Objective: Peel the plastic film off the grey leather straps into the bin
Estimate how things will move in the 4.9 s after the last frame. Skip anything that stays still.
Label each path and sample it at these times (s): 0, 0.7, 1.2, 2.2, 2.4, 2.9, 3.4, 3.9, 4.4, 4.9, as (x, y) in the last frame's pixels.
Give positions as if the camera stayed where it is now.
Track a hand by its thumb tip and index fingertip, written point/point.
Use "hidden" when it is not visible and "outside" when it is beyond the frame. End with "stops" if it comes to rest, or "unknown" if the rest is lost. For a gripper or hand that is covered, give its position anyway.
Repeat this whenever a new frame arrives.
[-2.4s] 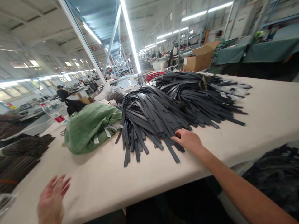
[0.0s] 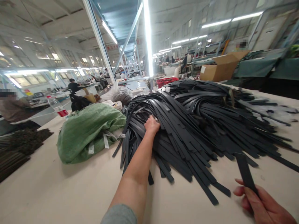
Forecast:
grey leather strap: hidden (249, 186) (255, 204) outside outside outside outside outside outside outside
clear plastic film sleeve: hidden (140, 128) (132, 181) outside outside outside outside outside outside outside
left hand: (158, 122)/(154, 118) (142, 128)/(140, 127) (122, 188)/(123, 190) outside outside outside outside outside outside outside

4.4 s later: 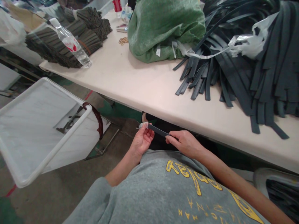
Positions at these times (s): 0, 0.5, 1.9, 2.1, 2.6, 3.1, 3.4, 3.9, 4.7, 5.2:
grey leather strap: (162, 133) (162, 130) (157, 131) (158, 131) (160, 130) (155, 127) (162, 128) (161, 129) (164, 134) (165, 143)
clear plastic film sleeve: (143, 126) (143, 126) (139, 127) (142, 127) (142, 125) (144, 124) (141, 125) (145, 126) (153, 127) (162, 142)
left hand: (144, 125)/(146, 124) (145, 125)/(146, 125) (143, 126)/(144, 125) (145, 126)/(146, 126) (149, 126)/(151, 126) (155, 125)/(156, 127) (152, 125)/(154, 127) (156, 126)/(158, 127) (155, 128)/(158, 127) (128, 119)/(134, 117)
right hand: (167, 136)/(167, 144) (166, 135)/(166, 142) (163, 134)/(165, 142) (161, 134)/(164, 142) (164, 131)/(159, 124) (164, 127)/(159, 119) (169, 128)/(164, 120) (168, 129)/(163, 122) (171, 137)/(164, 139) (193, 149)/(188, 154)

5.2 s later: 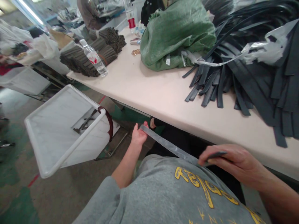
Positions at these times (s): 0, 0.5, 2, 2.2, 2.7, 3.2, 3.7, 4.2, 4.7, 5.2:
grey leather strap: (174, 149) (169, 155) hidden hidden hidden hidden hidden hidden hidden hidden
clear plastic film sleeve: (171, 147) (169, 155) hidden hidden hidden hidden hidden hidden hidden hidden
clear plastic film sleeve: (219, 64) (219, 64) (219, 64) (219, 64) (219, 64) (245, 56) (193, 124) (163, 118) (152, 116) (152, 127)
left hand: (138, 123)/(143, 121) (163, 122)/(166, 122) (213, 160)/(210, 154) (213, 164)/(212, 159) (221, 74)/(221, 67) (243, 63)/(233, 72) (185, 123)/(186, 127) (154, 104)/(159, 101) (143, 101)/(148, 98) (125, 119)/(128, 119)
right hand: (204, 156)/(198, 162) (219, 136)/(207, 138) unknown

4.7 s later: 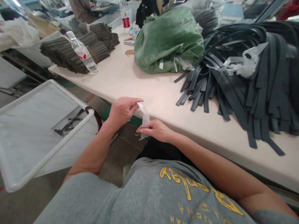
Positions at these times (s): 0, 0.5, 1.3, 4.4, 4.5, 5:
clear plastic film sleeve: (145, 118) (144, 129) (152, 138) (196, 113) (191, 119) (146, 124)
pair of grey leather straps: hidden hidden hidden (227, 163) (205, 155) (168, 128)
left hand: (136, 103)/(141, 101) (117, 121)/(119, 121) (156, 139)/(156, 144) (216, 126)/(215, 128) (211, 131)/(211, 134) (155, 126)/(156, 127)
right hand: (139, 132)/(138, 133) (143, 127)/(142, 133) (147, 126)/(145, 130) unknown

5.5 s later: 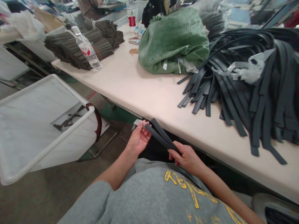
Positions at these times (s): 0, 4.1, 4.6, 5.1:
clear plastic film sleeve: (139, 124) hidden hidden (200, 167)
pair of grey leather straps: (164, 139) hidden hidden (221, 173)

